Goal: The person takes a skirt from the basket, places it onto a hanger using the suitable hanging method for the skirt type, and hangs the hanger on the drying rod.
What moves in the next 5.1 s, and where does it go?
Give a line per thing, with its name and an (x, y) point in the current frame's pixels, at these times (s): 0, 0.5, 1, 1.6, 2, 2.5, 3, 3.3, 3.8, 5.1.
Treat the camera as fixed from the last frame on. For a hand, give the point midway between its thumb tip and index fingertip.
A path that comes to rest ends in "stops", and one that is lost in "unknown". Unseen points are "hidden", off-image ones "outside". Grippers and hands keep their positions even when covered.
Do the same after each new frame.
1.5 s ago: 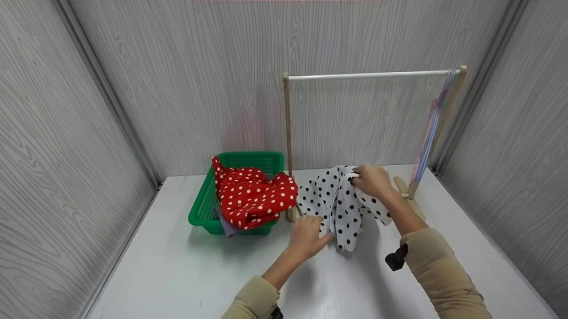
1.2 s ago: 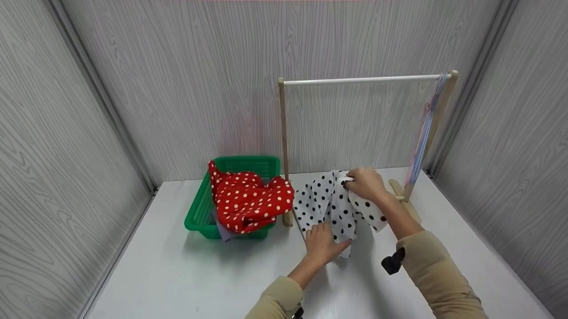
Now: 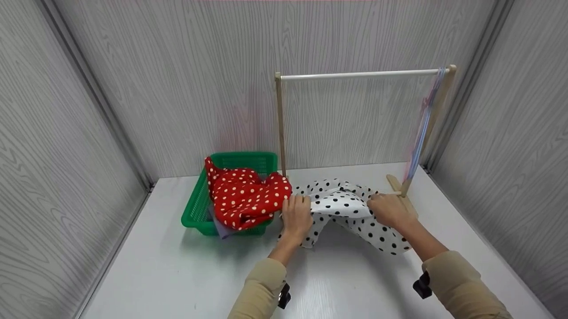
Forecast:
white skirt with black polka dots: (346, 209) (346, 209) (350, 220) (345, 214) (348, 207) (358, 198) (351, 205) (352, 211) (353, 223) (358, 221)
left hand: (302, 202) (298, 202) (308, 187) (313, 203) (306, 198) (300, 200) (291, 180) (293, 178) (296, 178) (300, 192)
right hand: (372, 205) (383, 208) (324, 192) (326, 180) (335, 167) (362, 153) (353, 194) (331, 227) (334, 250) (350, 246)

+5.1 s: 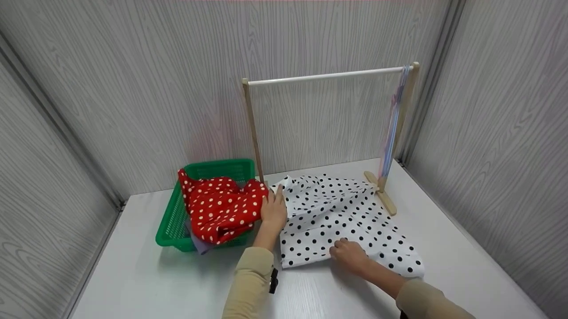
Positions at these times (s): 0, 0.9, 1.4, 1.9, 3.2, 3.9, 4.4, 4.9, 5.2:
white skirt with black polka dots: (339, 222) (339, 222) (336, 222) (333, 218) (336, 215) (339, 207) (335, 209) (346, 198) (351, 192)
left hand: (279, 198) (289, 222) (307, 261) (299, 258) (297, 245) (298, 228) (299, 214) (289, 210) (284, 207)
right hand: (333, 248) (330, 253) (358, 256) (374, 241) unknown

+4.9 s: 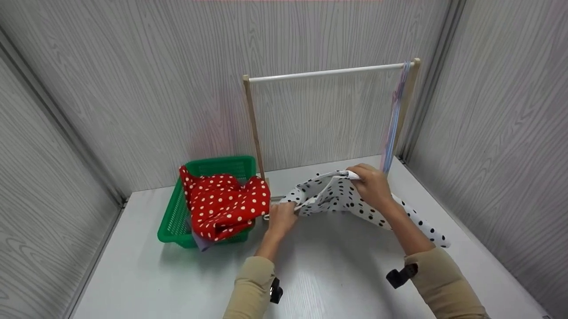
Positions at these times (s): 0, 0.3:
right hand: (343, 170) (355, 162)

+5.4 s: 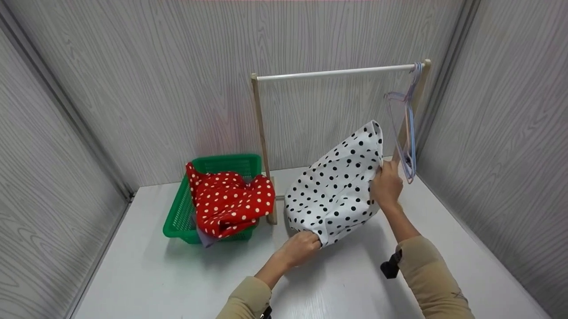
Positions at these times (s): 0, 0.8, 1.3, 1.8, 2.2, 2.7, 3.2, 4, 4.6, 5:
white skirt with black polka dots: hidden (338, 212) (339, 214) (341, 214) (342, 211) (346, 208) (336, 206) (318, 196) (331, 211) (332, 213)

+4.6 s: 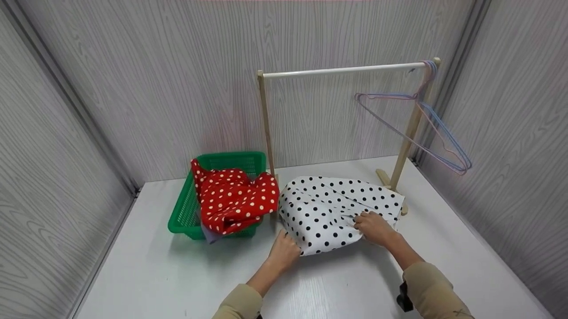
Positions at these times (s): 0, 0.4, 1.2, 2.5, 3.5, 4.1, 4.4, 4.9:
left hand: (290, 240) (303, 224) (292, 241) stops
right hand: (355, 224) (354, 231) (353, 226) (315, 181) (316, 206) (317, 195) (313, 186) (306, 186)

